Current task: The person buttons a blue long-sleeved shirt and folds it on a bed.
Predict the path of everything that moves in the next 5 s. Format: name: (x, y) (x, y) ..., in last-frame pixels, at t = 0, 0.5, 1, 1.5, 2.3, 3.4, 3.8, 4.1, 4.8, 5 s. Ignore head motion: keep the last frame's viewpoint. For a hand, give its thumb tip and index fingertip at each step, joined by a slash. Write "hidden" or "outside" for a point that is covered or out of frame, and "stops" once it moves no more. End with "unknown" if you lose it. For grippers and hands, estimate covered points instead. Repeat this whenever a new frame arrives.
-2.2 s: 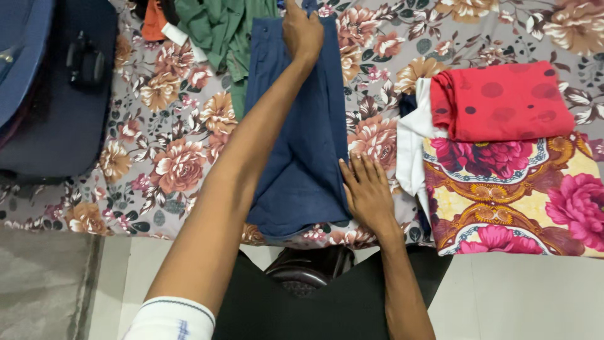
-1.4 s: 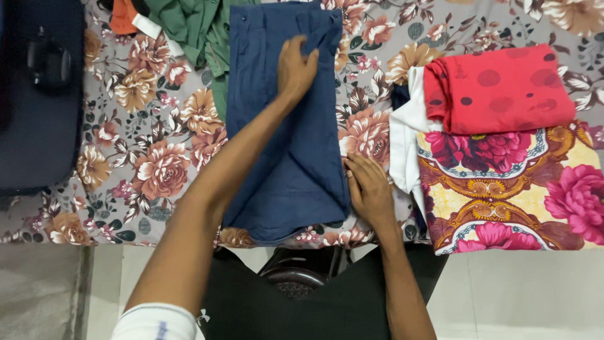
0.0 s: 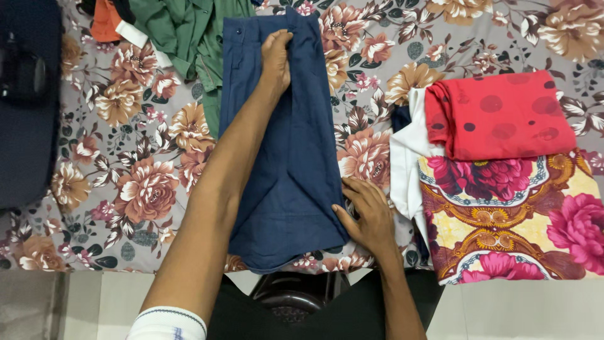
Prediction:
navy blue long-sleeved shirt: (286, 144) (287, 145) (267, 149) (273, 152) (273, 148) (274, 145) (275, 149) (276, 147) (282, 144) (283, 144)
left hand: (290, 34)/(287, 31) (303, 40)/(292, 38) (205, 216)/(197, 200) (223, 231)/(222, 218) (218, 225)/(223, 224) (222, 226)/(231, 226) (224, 225)/(231, 225) (245, 220)/(230, 203) (296, 154)/(298, 158) (289, 156)/(290, 161)
right hand: (335, 207)/(344, 189) (332, 207)/(340, 191) (328, 217)/(339, 192) (330, 235)/(348, 221) (352, 215)/(343, 216) (339, 229)/(350, 221) (329, 238)/(340, 229) (334, 233)/(343, 230) (345, 239)/(351, 236) (347, 239)/(352, 239)

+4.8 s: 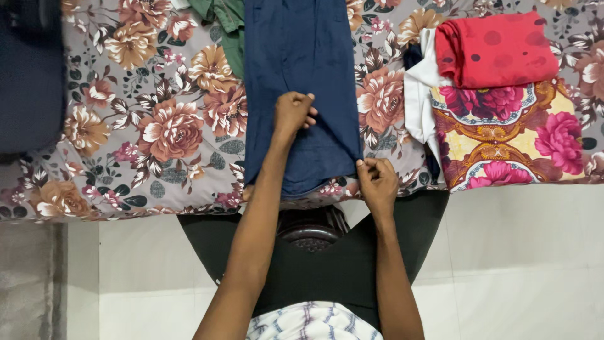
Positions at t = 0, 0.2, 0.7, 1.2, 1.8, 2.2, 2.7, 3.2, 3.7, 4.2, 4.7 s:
navy blue long-sleeved shirt: (301, 83) (302, 83) (297, 88) (293, 86) (299, 128) (307, 129) (297, 132) (308, 126) stops
left hand: (312, 94)/(312, 101) (305, 97)/(304, 104) (258, 148)/(238, 136) (252, 161)/(251, 177) (245, 213)/(248, 203) (257, 236)/(251, 237) (243, 142)/(233, 136) (266, 42)/(255, 42) (269, 37)/(255, 29) (265, 34)/(254, 30) (267, 36)/(250, 9)
right hand: (360, 163)/(364, 162) (362, 162)/(365, 164) (355, 168)/(366, 156) (351, 161)/(353, 166) (380, 200)/(376, 205) (362, 226)/(367, 225) (358, 151)/(366, 137) (343, 45)/(361, 32) (340, 30)/(347, 19) (334, 43)/(343, 13) (329, 37)/(330, 28)

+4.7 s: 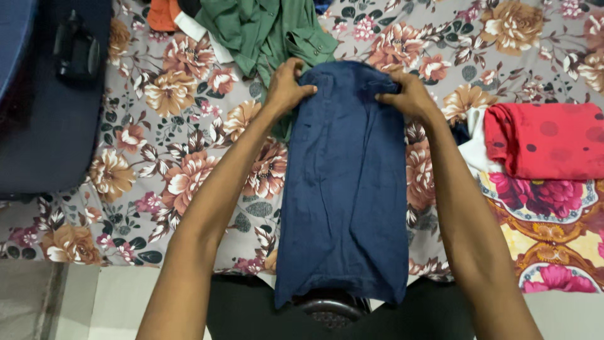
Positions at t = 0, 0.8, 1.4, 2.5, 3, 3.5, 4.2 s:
navy blue long-sleeved shirt: (345, 184) (334, 227) (336, 238) (344, 245) (343, 228) (346, 221) (348, 233)
left hand: (313, 91)/(300, 64) (293, 161)/(290, 151) (281, 248)/(291, 237) (301, 266)/(298, 260) (287, 180)/(277, 174) (278, 152)/(277, 155) (276, 295)/(271, 283)
right hand: (378, 100)/(379, 90) (399, 189)/(402, 182) (393, 266)/(383, 251) (349, 298)/(347, 284) (397, 189)/(412, 166) (405, 166)/(408, 161) (406, 303)/(410, 294)

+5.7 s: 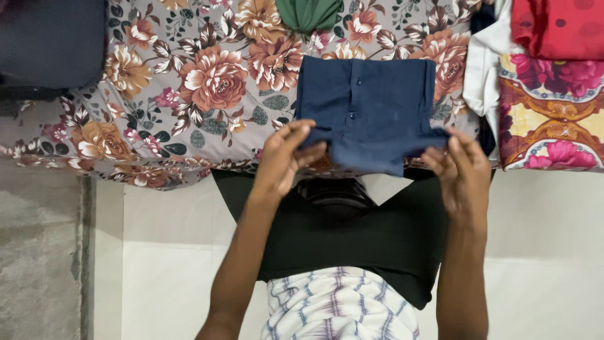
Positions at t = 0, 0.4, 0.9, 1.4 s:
navy blue long-sleeved shirt: (366, 118) (364, 106) stops
left hand: (302, 130)/(310, 126) (316, 83)/(318, 86) (307, 95)/(299, 88) (297, 109)/(296, 108)
right hand: (454, 141)/(450, 132) (421, 103)/(428, 91) (425, 119)/(430, 108) (456, 113)/(462, 108)

